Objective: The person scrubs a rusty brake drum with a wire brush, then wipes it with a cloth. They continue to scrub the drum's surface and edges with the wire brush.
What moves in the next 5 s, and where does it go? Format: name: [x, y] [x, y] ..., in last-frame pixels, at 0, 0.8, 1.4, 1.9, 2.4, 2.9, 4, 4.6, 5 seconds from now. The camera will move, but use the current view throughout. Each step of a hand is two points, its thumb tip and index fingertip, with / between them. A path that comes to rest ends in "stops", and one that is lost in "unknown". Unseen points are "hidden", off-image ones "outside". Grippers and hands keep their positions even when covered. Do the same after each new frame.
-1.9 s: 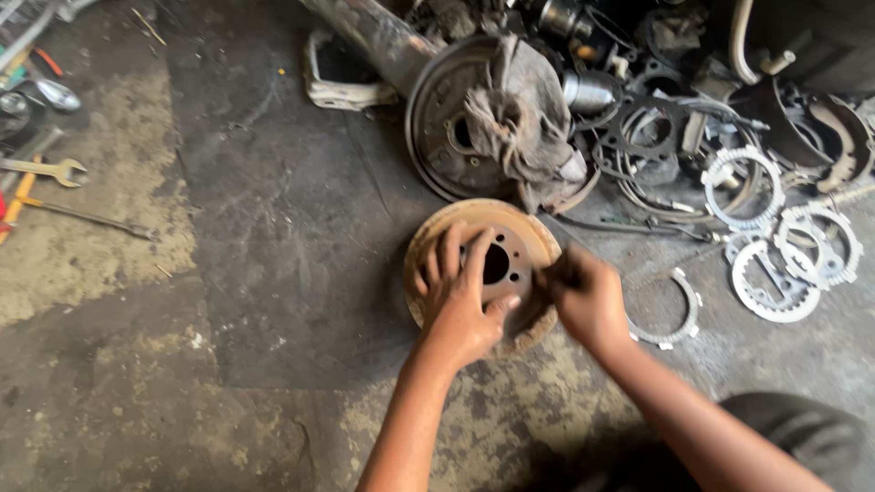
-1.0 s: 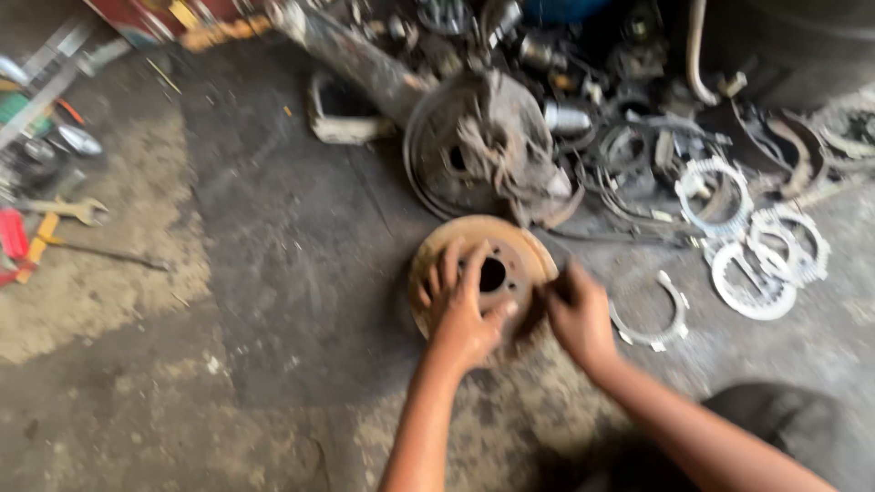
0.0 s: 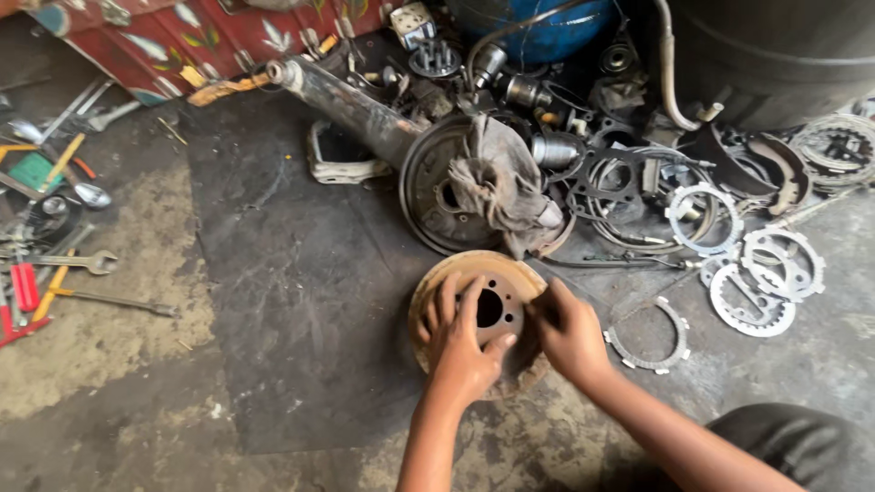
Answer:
small dark scrubbing pad: [533, 312] [537, 288] [528, 281] [570, 310] [554, 286] [544, 252] [553, 277] [528, 322] [525, 328]
left hand: [511, 336]/[481, 276] [514, 340]/[484, 277] [510, 331]/[473, 264] [418, 291]/[423, 306] [404, 315]/[415, 336] [401, 342]/[401, 356] [478, 350]/[421, 282] [502, 326]/[453, 274] [469, 329]/[450, 270]
right hand: [531, 308]/[545, 301] [532, 286]/[542, 287] [525, 283]/[535, 280] [570, 286]/[572, 303] [553, 274]/[562, 277] [548, 236]/[556, 238] [543, 279]/[541, 272] [525, 320]/[534, 307] [523, 320]/[529, 308]

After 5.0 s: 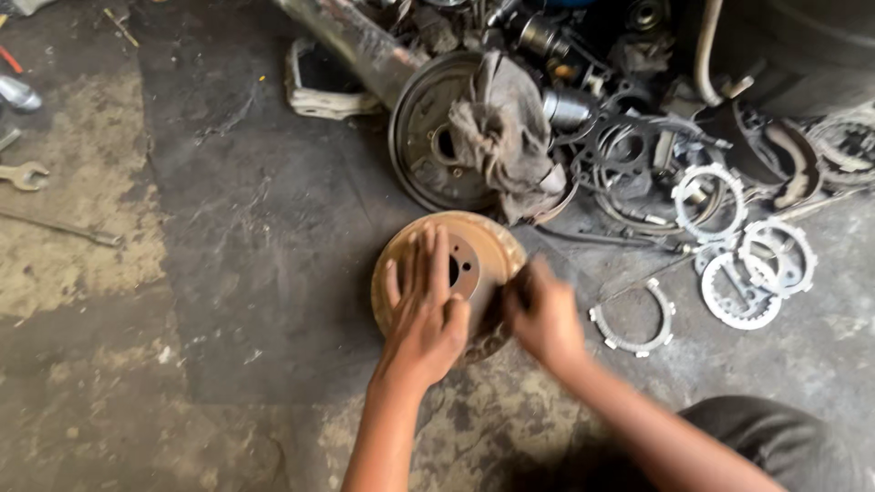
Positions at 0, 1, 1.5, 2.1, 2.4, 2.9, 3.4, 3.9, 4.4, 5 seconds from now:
rusty brake drum: [448, 284] [449, 288] [450, 288] [449, 294] [448, 286] [460, 297] [450, 290] [459, 302] [472, 287] [466, 287]
small dark scrubbing pad: [510, 294] [493, 328] [495, 325] [499, 322] [505, 308] [585, 239] [533, 272] [537, 256] [530, 212] [570, 217]
left hand: [451, 291]/[435, 225] [457, 292]/[443, 224] [461, 297]/[444, 228] [461, 298]/[445, 230] [465, 292]/[447, 226] [402, 278]/[371, 228] [367, 277]/[372, 279] [375, 289]/[379, 303] [395, 301]/[402, 318] [398, 282]/[384, 253]
right hand: [509, 285]/[516, 273] [493, 328]/[497, 292] [493, 316]/[501, 294] [504, 303]/[510, 291] [505, 298]/[509, 276] [583, 231]/[583, 226] [532, 257]/[528, 260] [539, 246]/[535, 244] [544, 193]/[539, 192] [570, 206]/[565, 205]

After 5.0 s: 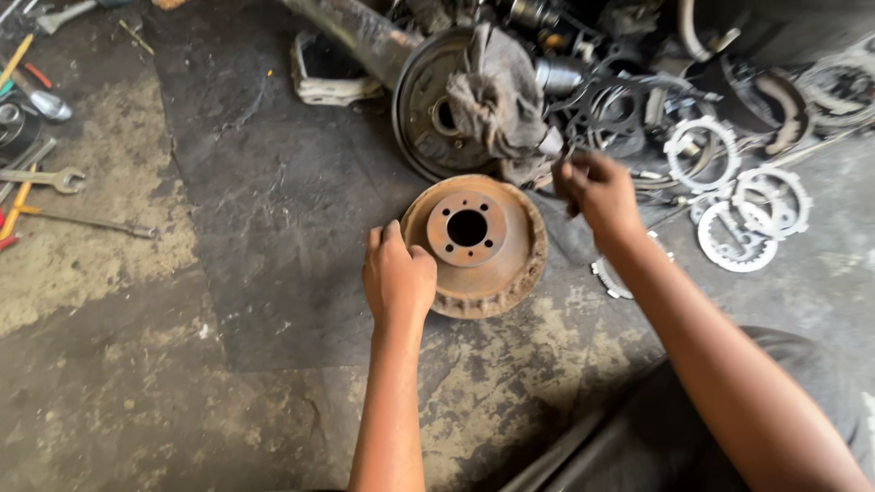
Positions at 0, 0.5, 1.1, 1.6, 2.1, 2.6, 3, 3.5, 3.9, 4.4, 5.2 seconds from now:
small dark scrubbing pad: [566, 178] [532, 265] [534, 266] [538, 271] [539, 244] [535, 249] [533, 246] [527, 250] [544, 226] [539, 244] [535, 255]
left hand: [409, 247]/[395, 223] [490, 245]/[442, 195] [506, 261]/[448, 203] [509, 256]/[453, 201] [511, 253]/[455, 200] [508, 254]/[453, 203] [509, 257]/[453, 205] [494, 249]/[456, 199] [498, 247]/[456, 197] [496, 247]/[456, 198] [498, 241]/[456, 190]
right hand: [565, 167]/[561, 167] [532, 254]/[540, 251] [528, 264]/[534, 258] [532, 272]/[538, 266] [536, 238]/[550, 242] [534, 241]/[546, 247] [534, 240]/[544, 240] [528, 240]/[538, 243] [538, 221]/[549, 228] [536, 235]/[547, 241] [530, 253]/[540, 254]

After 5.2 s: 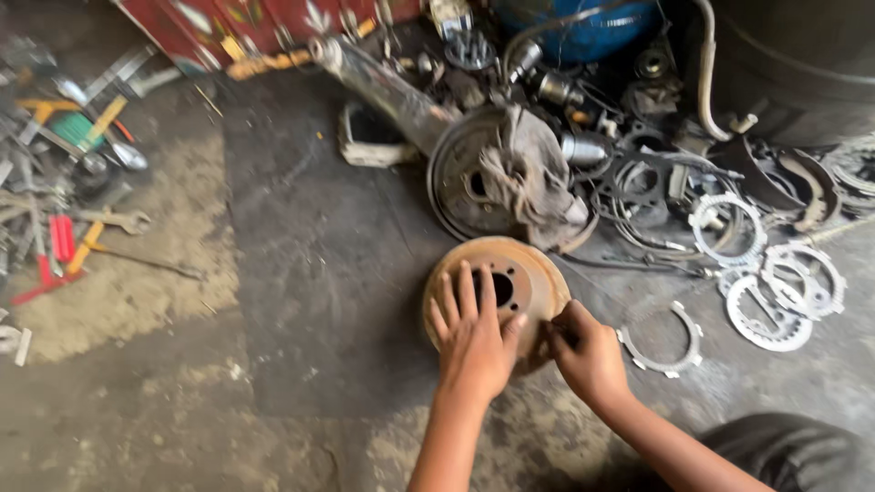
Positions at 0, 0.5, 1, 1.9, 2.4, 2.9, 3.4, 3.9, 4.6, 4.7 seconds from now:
small dark scrubbing pad: [555, 331] [562, 306] [552, 311] [541, 289] hidden hidden hidden hidden hidden hidden
left hand: [519, 315]/[480, 264] [518, 319]/[480, 270] [521, 316]/[483, 269] [517, 312]/[481, 265] [518, 316]/[481, 257] [518, 324]/[482, 273] [515, 314]/[477, 269] [506, 307]/[471, 261] stops
right hand: [550, 328]/[560, 330] [561, 299]/[571, 302] [555, 303]/[570, 307] [541, 296]/[540, 269] [517, 338]/[540, 282] [533, 329]/[537, 285] [528, 300]/[536, 262] [522, 349]/[538, 297] [533, 304]/[535, 269] [530, 347]/[541, 300]

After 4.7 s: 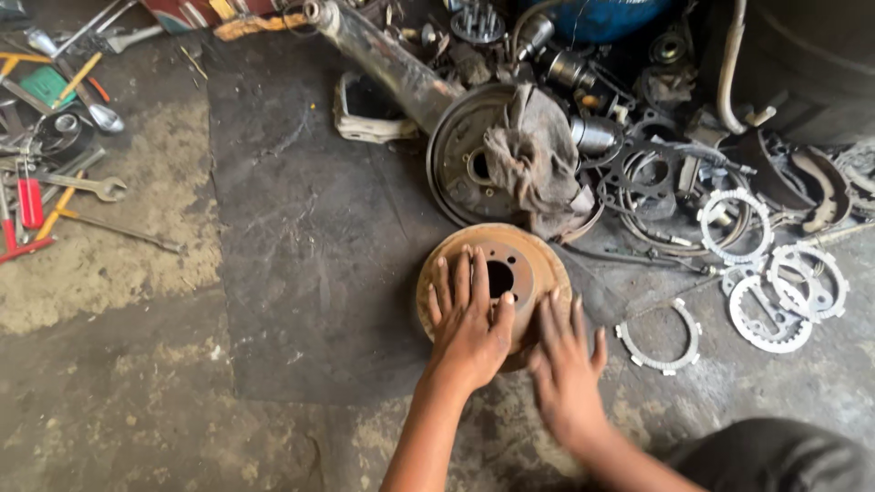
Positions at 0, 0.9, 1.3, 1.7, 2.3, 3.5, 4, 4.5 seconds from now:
rusty brake drum: [494, 297] [488, 289] [488, 295] [489, 296] [497, 299] [504, 291] [509, 305] [503, 302]
right hand: [533, 338]/[546, 289] [543, 282]/[542, 250] [536, 279]/[535, 247] [541, 285]/[540, 253] [545, 327]/[552, 281] [539, 356]/[557, 303] [562, 322]/[566, 282] [540, 356]/[552, 311]

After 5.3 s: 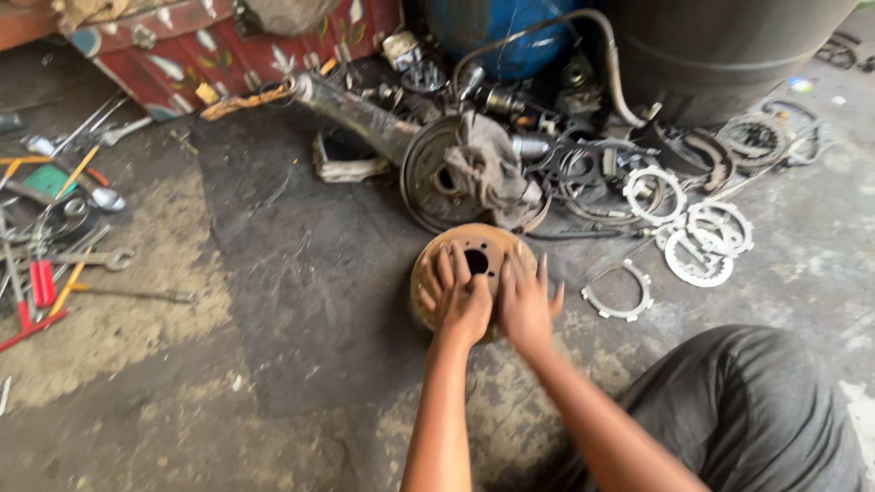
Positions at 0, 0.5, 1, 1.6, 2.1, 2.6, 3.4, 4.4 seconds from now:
left hand: [478, 274]/[451, 241] [474, 278]/[447, 245] [474, 276]/[448, 243] [477, 278]/[447, 246] [476, 282]/[447, 250] [484, 286]/[454, 245] [456, 280]/[417, 246] [408, 299]/[390, 304]
right hand: [505, 273]/[512, 251] [497, 312]/[510, 282] [496, 321]/[509, 287] [505, 298]/[512, 273] [520, 276]/[510, 258] [474, 231]/[468, 231] [521, 298]/[516, 263] [527, 254]/[533, 254]

